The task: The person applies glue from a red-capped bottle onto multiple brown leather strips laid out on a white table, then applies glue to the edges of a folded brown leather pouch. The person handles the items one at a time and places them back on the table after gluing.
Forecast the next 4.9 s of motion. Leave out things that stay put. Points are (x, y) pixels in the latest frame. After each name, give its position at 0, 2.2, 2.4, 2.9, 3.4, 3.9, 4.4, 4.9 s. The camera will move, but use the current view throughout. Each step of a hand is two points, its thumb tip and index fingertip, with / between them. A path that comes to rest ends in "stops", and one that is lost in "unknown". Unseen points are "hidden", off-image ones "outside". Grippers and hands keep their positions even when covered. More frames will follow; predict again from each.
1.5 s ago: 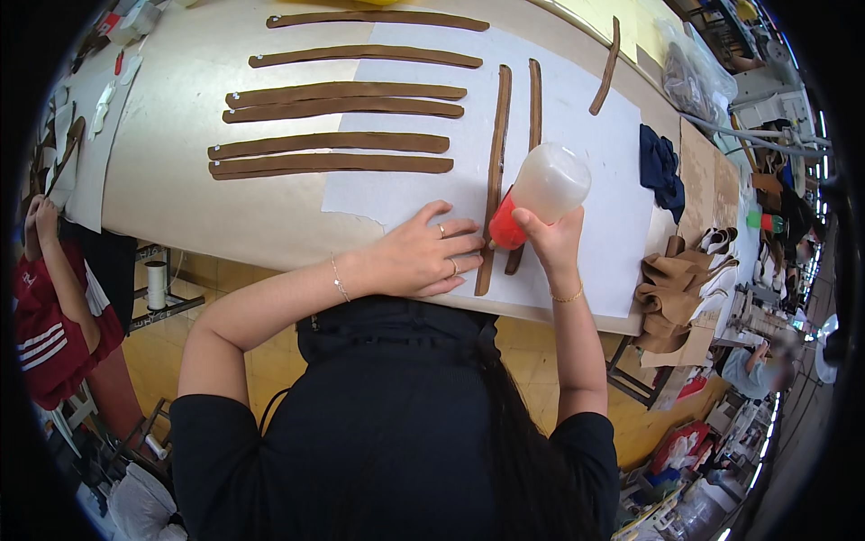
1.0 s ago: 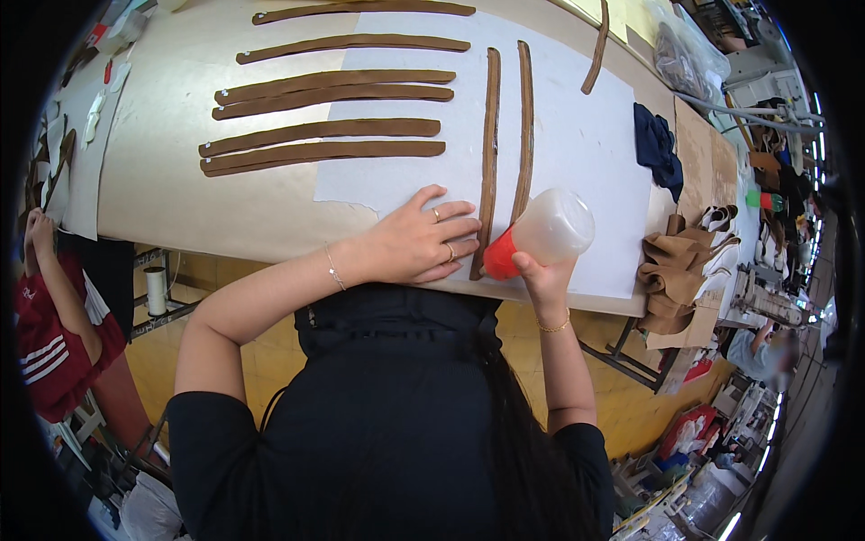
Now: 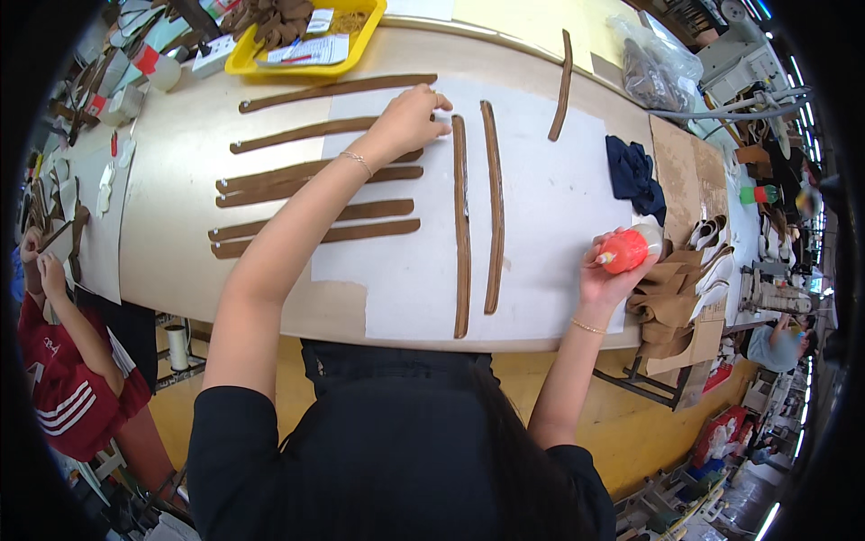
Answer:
red-capped glue bottle: (630, 249) (612, 254) (611, 252) (611, 252) (613, 253) (613, 259) (607, 250) (616, 250)
brown leather strip: (496, 206) (495, 202) (494, 203) (496, 201) (472, 75) (463, 45) stops
left hand: (445, 130)/(444, 109) (478, 115)/(497, 93) (479, 118)/(501, 92) (480, 113)/(508, 87) (453, 13)/outside outside (542, 27)/(553, 32) (526, 220)/(543, 201)
right hand: (658, 259)/(623, 232) (642, 267)/(608, 240) (640, 262)/(607, 235) (640, 263)/(607, 236) (642, 265)/(607, 238) (641, 267)/(608, 242) (635, 261)/(605, 232) (643, 268)/(614, 232)

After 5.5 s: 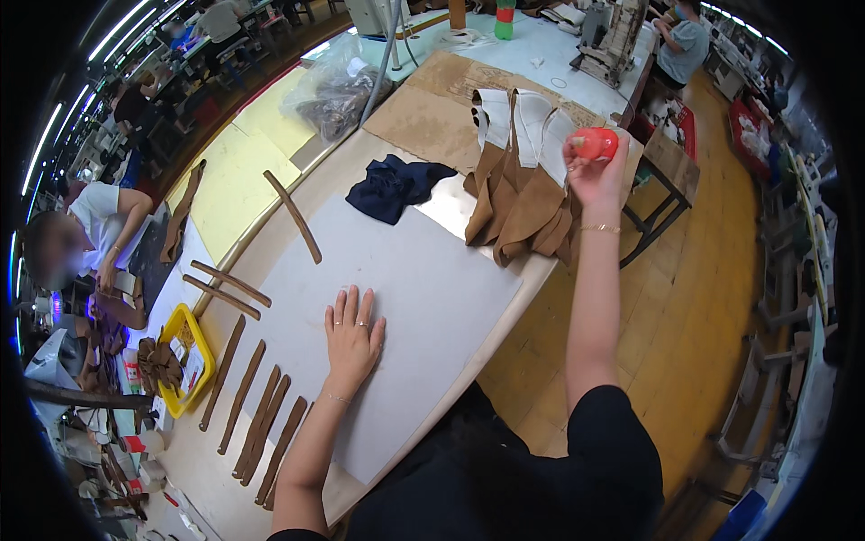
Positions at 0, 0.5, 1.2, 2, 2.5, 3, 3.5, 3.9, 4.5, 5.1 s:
red-capped glue bottle: (595, 143) (591, 131) (585, 22) (476, 265) (461, 281) (443, 287) (400, 255) (353, 213) (258, 236) (231, 269)
folded brown leather pouch: (524, 183) (524, 183) (448, 137) (333, 385) (347, 373) (359, 353) (353, 354) (340, 359) (311, 371) (308, 374)
left hand: (379, 322)/(367, 293) (383, 323)/(367, 294) (441, 123)/(377, 75) (311, 324)/(335, 343) (301, 311)/(295, 324) (285, 324)/(292, 327) (289, 333)/(293, 329) (302, 355)/(317, 323) (313, 404)/(302, 356) (308, 409)/(293, 354)
right hand: (622, 140)/(583, 133) (611, 114)/(579, 121) (664, 10)/outside (506, 221)/(451, 268) (478, 246)/(438, 293) (456, 251)/(424, 300) (417, 218)/(380, 265) (383, 164)/(332, 199) (251, 254)/(258, 198) (224, 298)/(239, 247)

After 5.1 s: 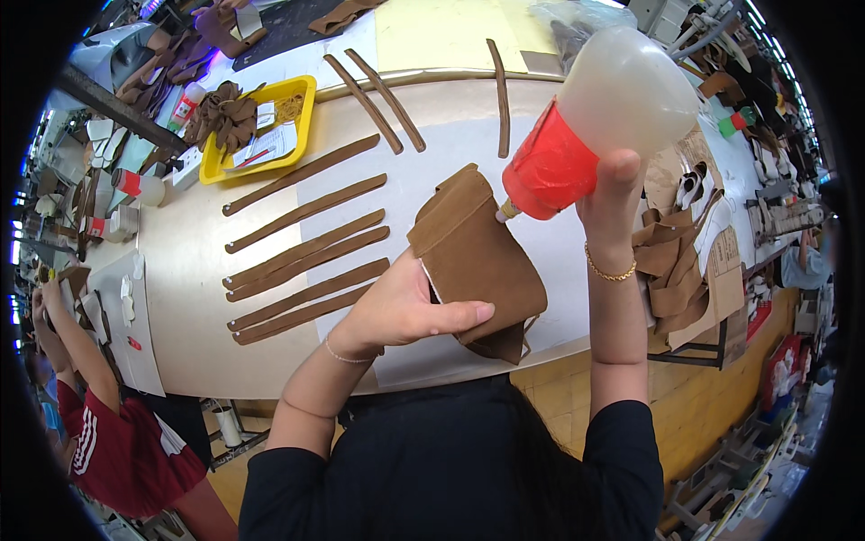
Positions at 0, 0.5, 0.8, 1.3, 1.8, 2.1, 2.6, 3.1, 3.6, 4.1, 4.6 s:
red-capped glue bottle: (592, 127) (592, 119) (604, 121) (593, 154) (649, 152) (596, 119) (515, 98) (573, 159) (634, 134) (565, 109) (555, 118)
folded brown leather pouch: (478, 262) (479, 260) (473, 257) (461, 251) (464, 248) (457, 257) (449, 263) (445, 258) (467, 254) (446, 262) (442, 260)
left hand: (492, 311)/(491, 235) (493, 306)/(491, 233) (489, 302)/(489, 230) (472, 292)/(472, 226) (461, 247)/(465, 217) (471, 282)/(446, 185) (471, 303)/(461, 201) (462, 287)/(442, 182) (462, 257)/(467, 211) (450, 264)/(454, 230) (439, 262)/(448, 232)
right hand: (622, 163)/(575, 106) (618, 150)/(584, 76) (628, 139)/(587, 76) (614, 182)/(573, 109) (715, 163)/(609, 116) (640, 124)/(580, 80) (525, 103)/(484, 82) (594, 194)/(534, 139) (703, 139)/(597, 88) (593, 112)/(539, 102) (591, 115)/(527, 103)

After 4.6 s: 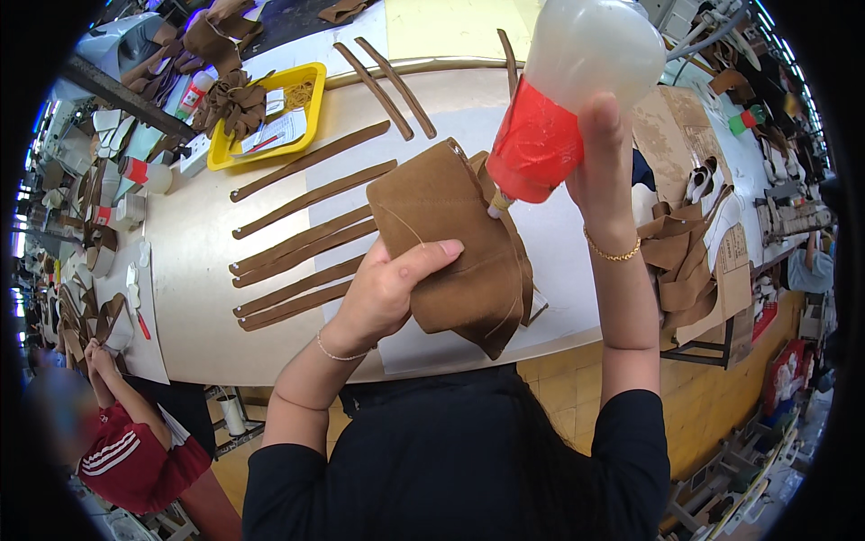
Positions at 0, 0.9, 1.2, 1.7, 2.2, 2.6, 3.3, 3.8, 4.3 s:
red-capped glue bottle: (569, 100) (638, 119) (628, 94) (600, 83) (646, 149) (693, 149) (678, 28) (665, 74) (664, 131)
folded brown leather pouch: (453, 243) (465, 224) (470, 230) (461, 222) (453, 214) (472, 232) (467, 192) (461, 190) (459, 190)
left hand: (450, 244)/(459, 215) (422, 210)/(451, 177) (486, 268)/(456, 185) (489, 282)/(450, 183) (479, 259)/(438, 170) (408, 185)/(442, 171) (512, 256)/(472, 144) (509, 262)/(474, 151) (506, 251)/(469, 143)
right hand: (606, 95)/(540, 86) (708, 114)/(601, 82) (673, 103)/(608, 48) (640, 102)/(577, 37) (685, 194)/(627, 94) (764, 170)/(654, 105) (770, 59)/outside (740, 102)/(667, 5) (734, 210)/(664, 72)

